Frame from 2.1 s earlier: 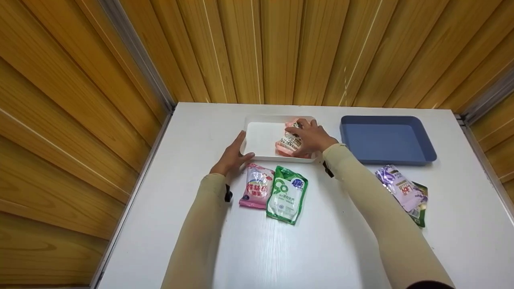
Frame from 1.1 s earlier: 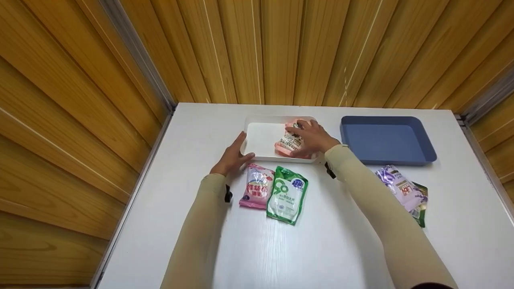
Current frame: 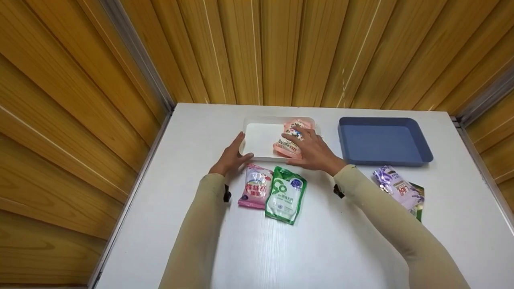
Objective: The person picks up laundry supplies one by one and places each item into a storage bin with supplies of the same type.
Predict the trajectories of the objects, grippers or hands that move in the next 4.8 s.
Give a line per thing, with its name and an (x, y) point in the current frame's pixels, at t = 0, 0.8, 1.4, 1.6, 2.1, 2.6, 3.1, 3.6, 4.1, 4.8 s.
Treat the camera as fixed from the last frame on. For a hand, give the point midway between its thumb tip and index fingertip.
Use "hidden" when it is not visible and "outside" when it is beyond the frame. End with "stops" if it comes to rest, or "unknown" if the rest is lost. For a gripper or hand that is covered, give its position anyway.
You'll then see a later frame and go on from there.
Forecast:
right hand: (288, 152) (286, 175) (282, 193) (283, 196) (282, 202) (280, 205) (281, 206) (280, 206) (280, 204) (279, 202)

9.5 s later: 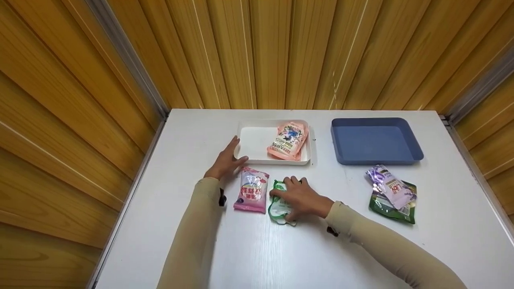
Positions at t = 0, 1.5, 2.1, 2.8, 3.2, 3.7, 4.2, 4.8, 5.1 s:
green and white detergent pouch: (284, 202) (286, 200) (287, 201) (288, 201) (288, 199) (287, 191) (286, 182) (285, 169) (285, 163)
right hand: (282, 210) (287, 207) (289, 208) (290, 208) (291, 206) (289, 197) (288, 189) (287, 176) (286, 169)

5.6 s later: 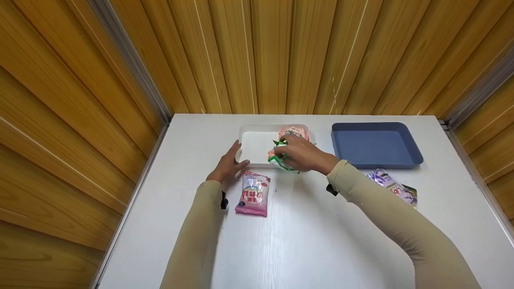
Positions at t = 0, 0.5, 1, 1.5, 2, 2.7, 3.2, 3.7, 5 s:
green and white detergent pouch: (284, 156) (281, 149) (278, 143) (274, 137) (271, 135) (265, 133) (261, 134) (259, 138) (260, 145)
right hand: (282, 161) (281, 153) (279, 146) (275, 141) (271, 139) (264, 137) (260, 138) (259, 140) (260, 147)

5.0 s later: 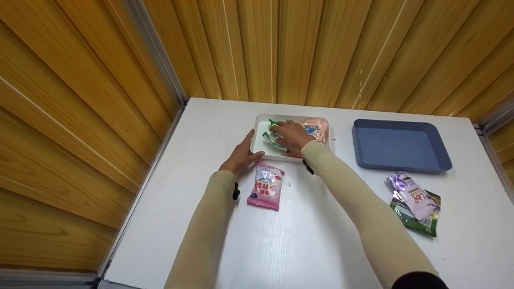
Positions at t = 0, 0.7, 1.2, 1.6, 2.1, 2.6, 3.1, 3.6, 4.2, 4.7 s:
right hand: (276, 139) (277, 135) (279, 135) (276, 143) (271, 155) (268, 165) (266, 177) (264, 185) (260, 194) (261, 199)

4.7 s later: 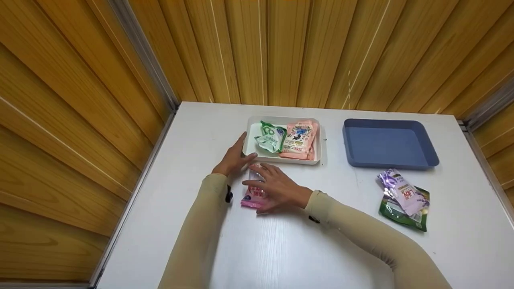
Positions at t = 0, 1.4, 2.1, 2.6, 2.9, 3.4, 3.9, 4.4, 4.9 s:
pink laundry powder packet: (258, 189) (258, 189) (258, 188) (259, 186) (259, 186) (260, 186) (260, 184) (262, 182) (263, 179)
right hand: (255, 201) (255, 201) (257, 198) (259, 196) (260, 196) (260, 196) (261, 195) (263, 193) (265, 190)

